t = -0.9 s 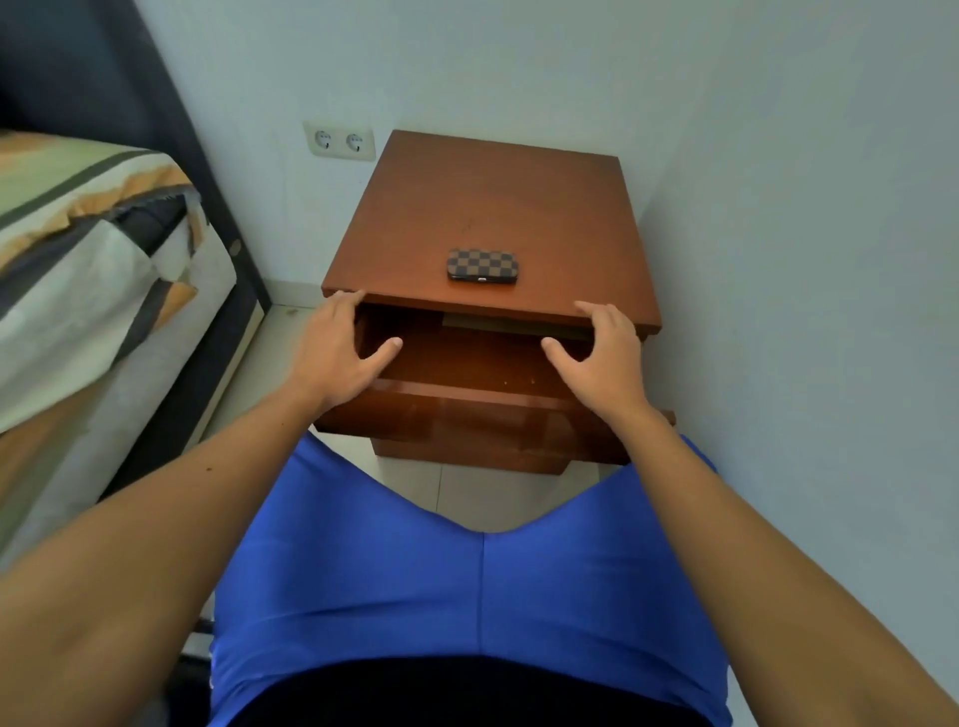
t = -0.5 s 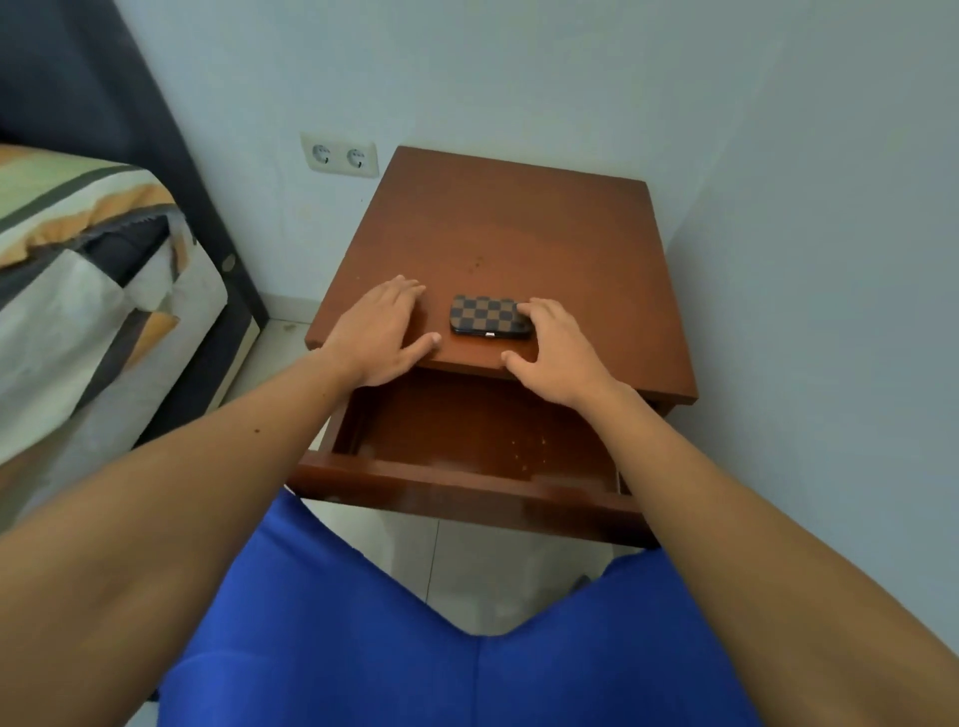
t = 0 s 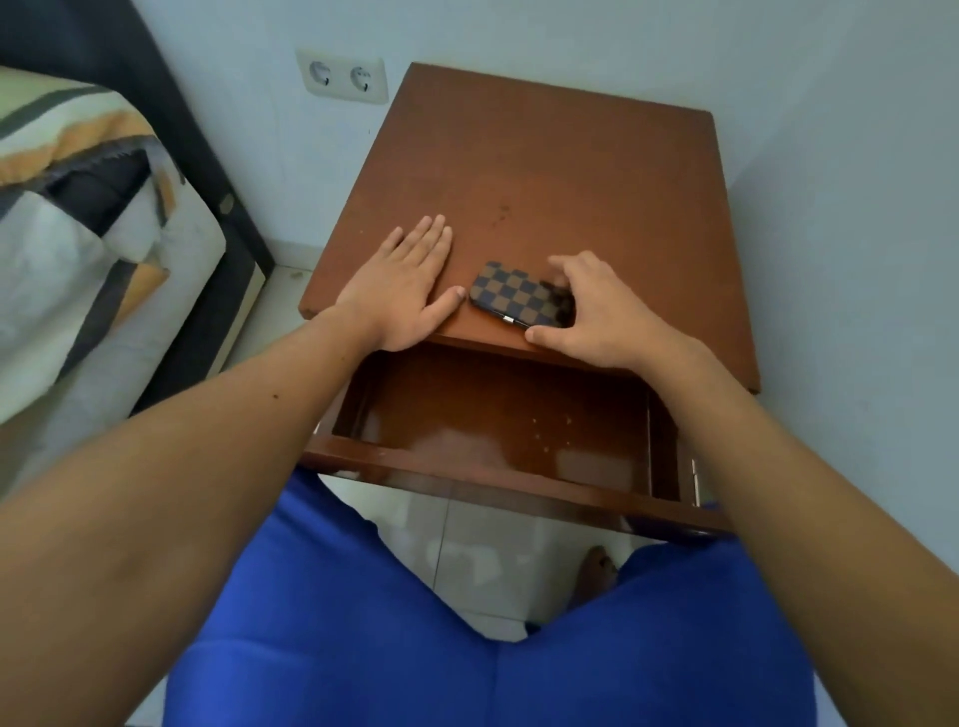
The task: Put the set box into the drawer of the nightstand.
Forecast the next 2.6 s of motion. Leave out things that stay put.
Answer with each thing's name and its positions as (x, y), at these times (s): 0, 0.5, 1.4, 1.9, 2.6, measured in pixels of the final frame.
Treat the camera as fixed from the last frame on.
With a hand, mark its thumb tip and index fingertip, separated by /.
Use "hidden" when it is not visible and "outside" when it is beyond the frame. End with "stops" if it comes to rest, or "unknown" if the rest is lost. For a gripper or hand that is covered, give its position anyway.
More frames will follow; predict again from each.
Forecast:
brown checkered case: (520, 295) (492, 426) (485, 425) hidden hidden
wooden nightstand drawer: (506, 477) (506, 477) (502, 475) (513, 401) (510, 385)
right hand: (526, 332)/(546, 265) (505, 460)/(504, 395) (496, 511)/(525, 383) (508, 404)/(577, 295) (534, 348)/(575, 300)

